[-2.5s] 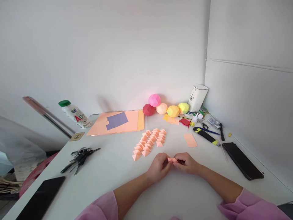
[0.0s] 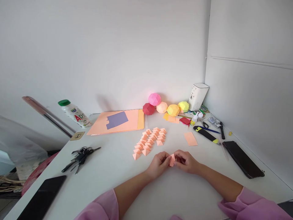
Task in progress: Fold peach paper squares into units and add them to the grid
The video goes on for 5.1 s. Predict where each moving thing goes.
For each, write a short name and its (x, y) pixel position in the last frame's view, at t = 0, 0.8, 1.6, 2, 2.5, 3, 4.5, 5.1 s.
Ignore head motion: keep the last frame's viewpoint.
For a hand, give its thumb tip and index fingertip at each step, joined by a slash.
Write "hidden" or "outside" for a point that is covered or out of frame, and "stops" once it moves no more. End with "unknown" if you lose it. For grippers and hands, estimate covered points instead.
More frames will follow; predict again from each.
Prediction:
left hand: (172, 156)/(170, 164) (173, 157)/(171, 162) (172, 156)/(171, 164) (172, 155)/(171, 169) (172, 157)/(168, 167) (173, 157)/(172, 163) (172, 159)/(173, 166) (172, 162)/(172, 166)
right hand: (175, 163)/(176, 162) (175, 161)/(175, 164) (176, 160)/(174, 163) (176, 162)/(173, 164) (176, 160)/(177, 165) (176, 160)/(174, 163) (173, 160)/(173, 157) (174, 162)/(175, 162)

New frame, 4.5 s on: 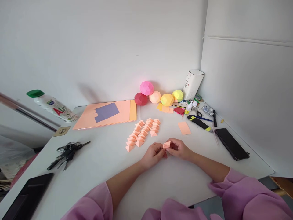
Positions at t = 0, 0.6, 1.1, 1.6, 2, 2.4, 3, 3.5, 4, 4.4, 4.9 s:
left hand: (166, 149)/(166, 155) (166, 151)/(166, 155) (166, 150)/(165, 154) (164, 154)/(162, 157) (162, 150)/(161, 152) (167, 152)/(165, 157) (161, 149)/(159, 157) (164, 146)/(163, 161) (164, 144)/(168, 148) (164, 145)/(167, 150) (163, 145)/(165, 144)
right hand: (167, 149)/(167, 146) (167, 151)/(169, 151) (167, 151)/(169, 151) (170, 155)/(171, 154) (171, 151)/(170, 150) (170, 154)/(171, 153) (170, 147)/(169, 143) (170, 148)/(165, 146) (170, 147)/(164, 147) (170, 145)/(166, 143) (168, 146)/(167, 147)

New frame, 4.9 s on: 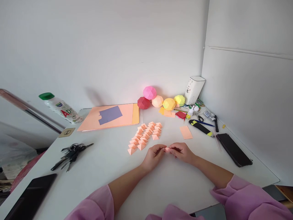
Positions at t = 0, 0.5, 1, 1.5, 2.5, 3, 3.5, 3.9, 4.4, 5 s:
folded peach paper unit: (168, 149) (167, 149) (168, 145) (166, 147) (155, 138) stops
peach paper square: (186, 133) (186, 133) (186, 133) (186, 133) (186, 133) (186, 133) (185, 134) (179, 136) (175, 140) (174, 140)
small stack of peach paper squares: (186, 133) (186, 133) (186, 133) (186, 133) (186, 133) (186, 133) (186, 135) (178, 137) (174, 142) (174, 142)
left hand: (165, 148)/(167, 148) (164, 146)/(165, 149) (164, 152)/(164, 154) (166, 164)/(167, 165) (178, 182)/(176, 158) (178, 184)/(176, 158) stops
right hand: (170, 150)/(169, 151) (171, 148)/(170, 150) (172, 146)/(172, 149) (169, 147)/(169, 150) (158, 139)/(157, 140) (167, 136)/(165, 136) (175, 140)/(173, 135) (176, 139)/(178, 131) (175, 143)/(175, 133) (177, 139)/(177, 140)

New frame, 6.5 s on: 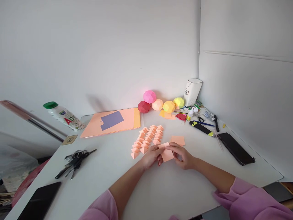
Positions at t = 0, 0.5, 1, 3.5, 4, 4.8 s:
peach paper square: (166, 152) (164, 152) (161, 152) (154, 152) (153, 149) (153, 148)
left hand: (166, 147)/(163, 154) (163, 147)/(165, 155) (160, 150)/(162, 157) outside (156, 150)/(152, 145) (155, 148)/(154, 155)
right hand: (175, 159)/(165, 149) (165, 157)/(160, 150) (165, 155)/(167, 159) (158, 150)/(159, 154) (158, 147)/(157, 151) (158, 147)/(157, 144)

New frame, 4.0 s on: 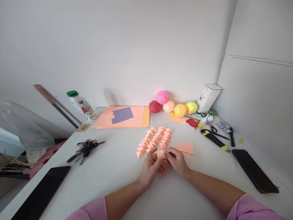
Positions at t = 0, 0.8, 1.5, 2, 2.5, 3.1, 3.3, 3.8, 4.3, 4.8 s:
left hand: (163, 156)/(159, 149) (163, 153)/(161, 160) stops
right hand: (165, 152)/(164, 156) (165, 152)/(164, 149) (164, 152)/(163, 155) stops

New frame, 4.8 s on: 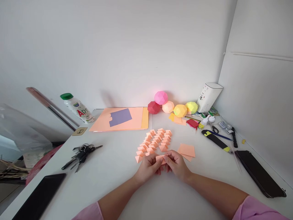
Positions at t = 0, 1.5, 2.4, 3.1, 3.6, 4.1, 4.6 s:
left hand: (163, 158)/(160, 164) (165, 163)/(163, 167) (162, 169)/(163, 168) (165, 168)/(163, 169) (163, 169)/(162, 169) (162, 164)/(156, 167) (163, 162)/(159, 159)
right hand: (165, 156)/(165, 160) (165, 157)/(164, 157) (164, 169)/(162, 158) (165, 167)/(163, 157) (166, 169)/(162, 160) (167, 166)/(164, 157) (167, 163)/(165, 155)

